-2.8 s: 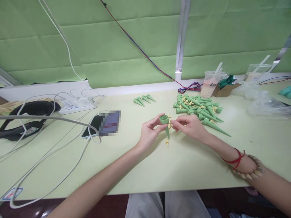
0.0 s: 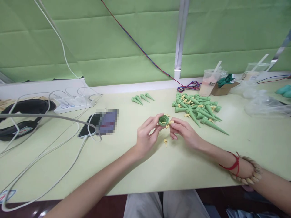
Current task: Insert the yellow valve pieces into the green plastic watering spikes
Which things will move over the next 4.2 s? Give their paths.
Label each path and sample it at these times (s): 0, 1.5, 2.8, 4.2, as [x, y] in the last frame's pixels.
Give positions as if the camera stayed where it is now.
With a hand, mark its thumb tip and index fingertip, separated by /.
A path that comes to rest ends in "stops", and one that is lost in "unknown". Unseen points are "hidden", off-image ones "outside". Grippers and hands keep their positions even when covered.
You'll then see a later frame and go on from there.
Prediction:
green plastic watering spike: [136, 101] [136, 101] [139, 99] [161, 127]
left hand: [162, 126]/[166, 115] [160, 107]/[156, 100] [143, 108]/[145, 109] [157, 115]/[158, 119]
right hand: [171, 122]/[174, 130] [179, 112]/[175, 112] [167, 124]/[168, 123] [184, 103]/[184, 103]

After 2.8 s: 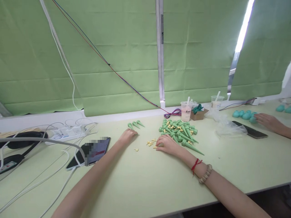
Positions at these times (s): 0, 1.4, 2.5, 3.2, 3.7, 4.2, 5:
green plastic watering spike: [131, 128] [142, 149] [140, 144] [144, 149] [142, 150] stops
yellow valve piece: hidden [168, 130] [161, 134] [154, 143] [154, 147] stops
left hand: [136, 135]/[138, 136] [145, 141]/[146, 144] [144, 141]/[145, 137] [150, 148]/[149, 137] [151, 150]/[150, 139] [150, 147]/[151, 139] [150, 147]/[154, 144]
right hand: [156, 149]/[157, 148] [167, 129]/[168, 129] [161, 133]/[161, 134] [156, 142]/[154, 140] [156, 146]/[154, 145] [155, 147]/[152, 147] [153, 148]/[156, 153]

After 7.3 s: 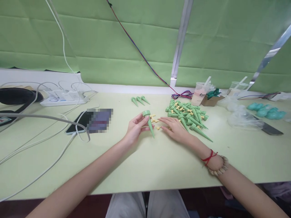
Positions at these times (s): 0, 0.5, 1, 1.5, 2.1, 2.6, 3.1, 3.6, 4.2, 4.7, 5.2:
green plastic watering spike: [149, 122] [152, 126] [153, 126] [155, 126] [154, 126] [155, 127] [155, 127] [156, 129] [156, 129] [156, 127] [156, 125]
yellow valve piece: [154, 119] [158, 121] [159, 120] [161, 124] [160, 122] [160, 123] [161, 124] [161, 126] [162, 123] [161, 125] [162, 126]
left hand: [150, 117]/[151, 115] [154, 120]/[155, 117] [154, 121]/[153, 114] [159, 127]/[158, 117] [157, 125]/[156, 115] [157, 126]/[156, 116] [158, 127]/[158, 116] [159, 128]/[158, 118] [158, 126]/[158, 116] [158, 128]/[158, 117] [156, 128]/[159, 119]
right hand: [162, 127]/[158, 120] [164, 121]/[160, 117] [165, 120]/[164, 118] [162, 122]/[160, 118] [162, 124]/[160, 122] [163, 123]/[162, 125] [163, 123]/[163, 131] [164, 122]/[167, 133] [162, 124]/[166, 131] stops

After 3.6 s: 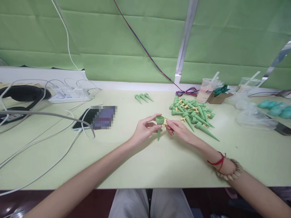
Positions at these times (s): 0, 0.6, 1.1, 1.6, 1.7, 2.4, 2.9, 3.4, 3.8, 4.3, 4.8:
green plastic watering spike: [160, 126] [160, 126] [160, 124] [160, 122] [159, 123] [158, 122] [159, 123] [159, 124] [183, 110] hidden hidden
yellow valve piece: [165, 123] [166, 121] [165, 122] [166, 123] [165, 122] [162, 117] [164, 119] [165, 120] hidden hidden hidden
yellow valve piece: hidden hidden hidden hidden hidden hidden hidden hidden [145, 123] [159, 126] [167, 125]
left hand: [163, 126]/[162, 115] [162, 123]/[162, 114] [162, 125]/[162, 115] [159, 126]/[163, 116] [161, 125]/[162, 115] [158, 118]/[157, 110] [160, 121]/[158, 111] [161, 122]/[158, 112] [154, 122]/[152, 114] [159, 125]/[158, 118] [141, 101]/[139, 100]
right hand: [168, 119]/[171, 131] [166, 121]/[169, 128] [166, 121]/[170, 129] [165, 121]/[171, 129] [165, 120]/[170, 129] [173, 111]/[166, 119] [164, 124]/[160, 119] [162, 126]/[159, 120] [180, 108]/[180, 102] [190, 108]/[189, 103] [183, 109]/[179, 107]

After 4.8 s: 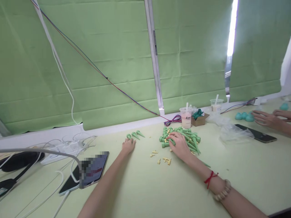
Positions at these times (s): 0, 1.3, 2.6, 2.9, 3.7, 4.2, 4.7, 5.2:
green plastic watering spike: [130, 138] [139, 172] [136, 165] [136, 163] [136, 162] [135, 163] [136, 164] [136, 168]
yellow valve piece: hidden [157, 153] [150, 156] [150, 156] [149, 159] [149, 158] [148, 162] [151, 160]
left hand: [136, 140]/[134, 140] [144, 164]/[148, 161] [143, 164]/[144, 158] [142, 162]/[143, 155] [144, 166]/[147, 157] [144, 168]/[147, 158] [143, 170]/[147, 166] [147, 168]/[150, 162]
right hand: [171, 141]/[167, 140] [156, 147]/[156, 150] [151, 156]/[152, 152] [152, 156]/[152, 155] [150, 159]/[153, 159] [150, 160]/[153, 160] [149, 164]/[152, 166] [153, 162]/[151, 162]

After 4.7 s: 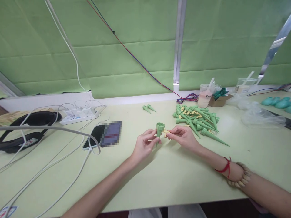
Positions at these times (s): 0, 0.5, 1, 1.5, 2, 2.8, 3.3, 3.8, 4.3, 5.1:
green plastic watering spike: [159, 132] [160, 135] [160, 136] [160, 136] [163, 138] [162, 136] [161, 134] [162, 134] [161, 136] [163, 136]
left hand: [160, 139]/[164, 135] [165, 138]/[166, 133] [163, 141]/[162, 147] [166, 138]/[167, 133] [168, 141]/[171, 136] [168, 141]/[169, 141] [163, 135]/[166, 140] [164, 138]/[167, 143] [167, 141]/[169, 143] [168, 142]/[170, 147]
right hand: [167, 134]/[169, 137] [168, 133]/[166, 133] [168, 134]/[169, 141] [166, 134]/[165, 136] [166, 132]/[171, 143] [167, 134]/[172, 140] [166, 133]/[168, 134] [168, 134]/[166, 130] [167, 130]/[169, 144] [169, 127]/[172, 142]

